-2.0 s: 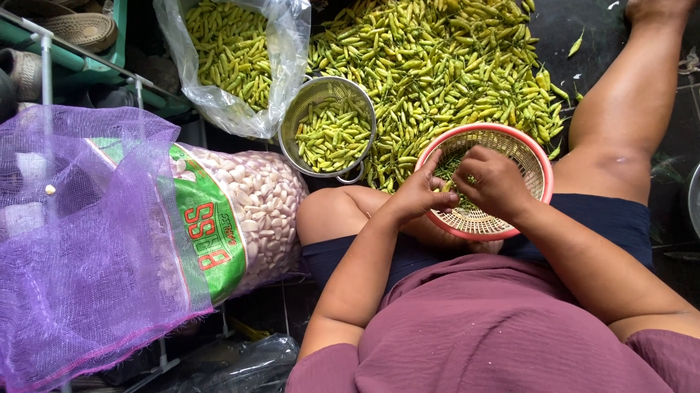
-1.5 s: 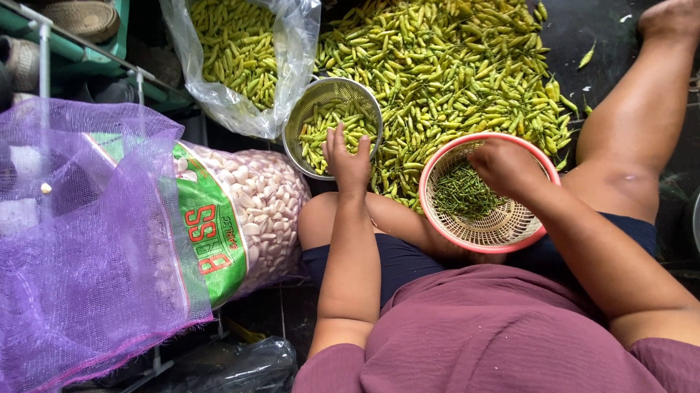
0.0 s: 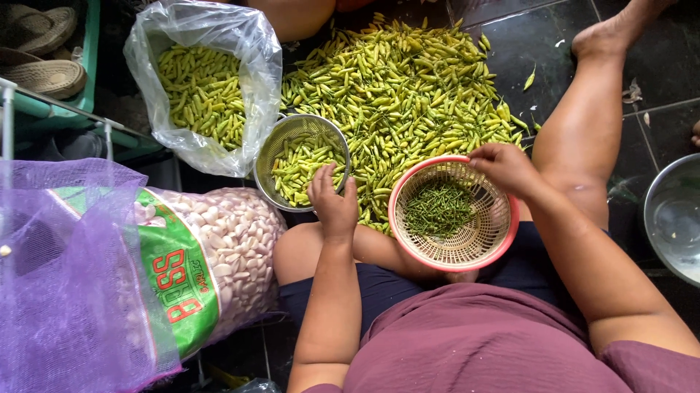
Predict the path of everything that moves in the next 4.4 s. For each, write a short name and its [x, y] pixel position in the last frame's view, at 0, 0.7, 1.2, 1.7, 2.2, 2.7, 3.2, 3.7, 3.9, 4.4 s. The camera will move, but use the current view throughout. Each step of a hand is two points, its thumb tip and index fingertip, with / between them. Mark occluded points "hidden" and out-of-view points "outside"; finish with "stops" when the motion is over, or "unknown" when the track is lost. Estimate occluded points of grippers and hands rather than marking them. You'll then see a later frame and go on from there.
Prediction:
small handful of green chilies: hidden hidden hidden [415, 124] [409, 198] [408, 195] [416, 197] [411, 198] [412, 207] [417, 211]
left hand: [352, 180]/[336, 163] [401, 215]/[387, 193] [406, 214]/[390, 192] [407, 207]/[394, 186] [394, 173]/[412, 169] [396, 181]/[412, 174] [413, 183]/[422, 183] [402, 182]/[415, 176] [406, 188]/[419, 182] [416, 191]/[421, 187]
right hand: [471, 167]/[468, 161] [421, 98]/[450, 90] [374, 128]/[374, 112] [411, 128]/[401, 128] [427, 196]/[416, 192] [414, 217]/[425, 211] [431, 195]/[430, 190] [423, 203]/[428, 199] [422, 219]/[426, 207] [446, 204]/[442, 188]

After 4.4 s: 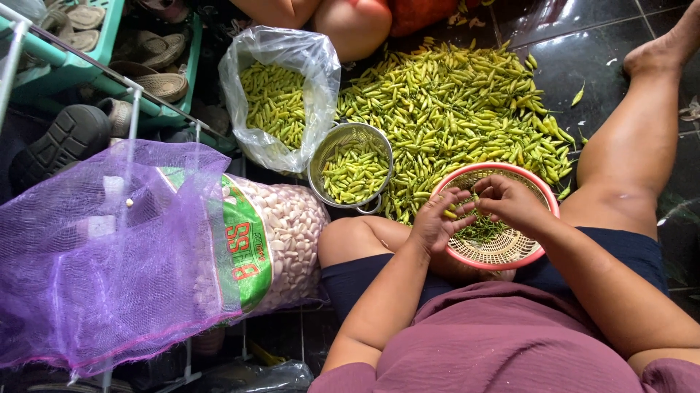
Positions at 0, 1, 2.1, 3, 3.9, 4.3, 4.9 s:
small handful of green chilies: [450, 212] [458, 215] [463, 205] hidden hidden hidden hidden
small handful of green chilies: hidden hidden hidden hidden [473, 133] [447, 185] [461, 219]
left hand: [449, 193]/[455, 190] [460, 199]/[459, 191] [465, 200]/[459, 203] [445, 204]/[438, 189] [419, 174]/[421, 171] [428, 165]/[444, 163] [465, 215]/[466, 195]
right hand: [477, 206]/[474, 191] [475, 214]/[475, 204] [477, 190]/[481, 190] [540, 127]/[560, 131] [455, 124]/[455, 116] [449, 170]/[439, 162] [459, 207]/[460, 204]

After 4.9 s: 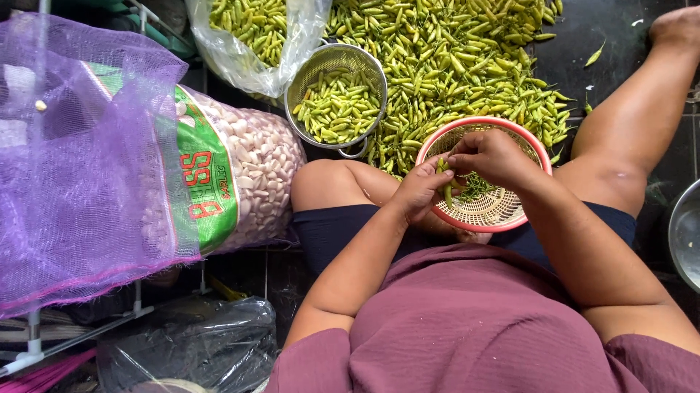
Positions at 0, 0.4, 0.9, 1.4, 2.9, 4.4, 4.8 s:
small handful of green chilies: [445, 178] [445, 177] [448, 176] [447, 174] [441, 171] [392, 135] hidden
left hand: [451, 174]/[454, 153] [452, 169]/[455, 151] [455, 169]/[454, 154] [449, 158]/[454, 149] [447, 155]/[449, 152] [379, 120]/[385, 116] [360, 108]/[332, 99]
right hand: [450, 164]/[450, 162] [467, 150]/[466, 144] [464, 160]/[472, 162] [459, 169]/[460, 167] [463, 164]/[462, 156] [465, 174]/[458, 179] [468, 147]/[474, 142]

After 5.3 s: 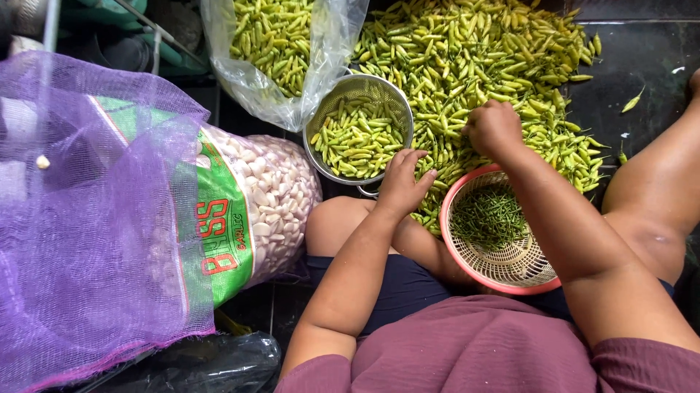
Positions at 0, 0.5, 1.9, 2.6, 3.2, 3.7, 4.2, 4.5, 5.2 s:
green chili pepper: hidden [469, 181] [470, 211] [445, 182] hidden hidden hidden hidden hidden
green chili pepper: hidden hidden hidden hidden [477, 99] [465, 184] [462, 211] [466, 211] [467, 204]
left hand: [435, 174]/[426, 154] [466, 169]/[465, 170] [486, 217]/[479, 207] [449, 190]/[454, 178] [405, 151]/[400, 140] [471, 185]/[468, 179] [463, 197]/[468, 193] [474, 198]/[476, 195] [475, 185]/[476, 182]
right hand: [466, 131]/[471, 127] [480, 192]/[478, 191] [524, 195]/[514, 214] [501, 225]/[492, 220] [473, 110]/[484, 110] [479, 197]/[476, 193] [548, 199]/[543, 189] [570, 154]/[584, 163] [547, 137]/[546, 125]

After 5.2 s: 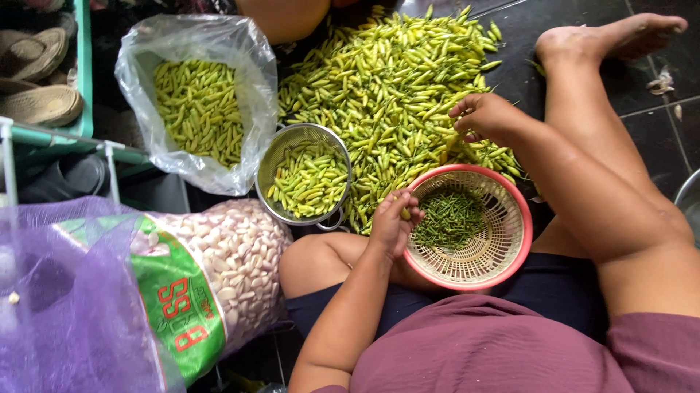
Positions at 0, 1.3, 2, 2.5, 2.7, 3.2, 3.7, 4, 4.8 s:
small handful of green chilies: [458, 139] [405, 194] [396, 201] [394, 197] [397, 195] [387, 193] [385, 199] [315, 182] hidden
left hand: [406, 194]/[408, 189] [395, 181]/[405, 175] [397, 189]/[398, 186] [397, 189]/[401, 185] [401, 191]/[401, 187] [389, 190]/[387, 185] [379, 190]/[377, 187] [319, 180]/[315, 172] [409, 199]/[396, 186]
right hand: [456, 128]/[452, 116] [403, 177]/[396, 164] [423, 189]/[421, 188] [403, 203]/[407, 199] [413, 189]/[414, 186] [414, 196]/[415, 190] [409, 207]/[411, 210] [435, 218]/[444, 222] [398, 187]/[398, 184]

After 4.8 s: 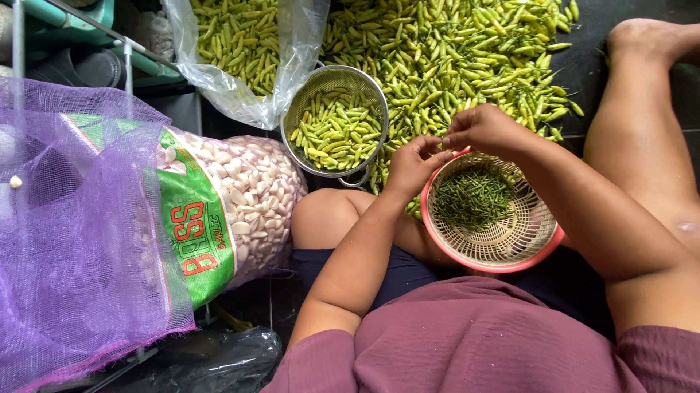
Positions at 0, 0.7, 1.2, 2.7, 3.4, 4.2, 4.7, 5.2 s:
green chili pepper: hidden hidden hidden hidden hidden [444, 149] [385, 139] hidden
left hand: [456, 158]/[444, 143] [400, 139]/[390, 119] [462, 161]/[456, 155] [380, 134]/[358, 114] [445, 166]/[447, 164] [446, 157]/[442, 150] [386, 137]/[387, 130] [432, 154]/[424, 136]
right hand: [449, 143]/[449, 141] [484, 119]/[482, 119] [469, 165]/[471, 162] [440, 138]/[437, 133] [473, 169]/[471, 174] [458, 149]/[457, 150] [471, 149]/[469, 157] [463, 122]/[465, 116]

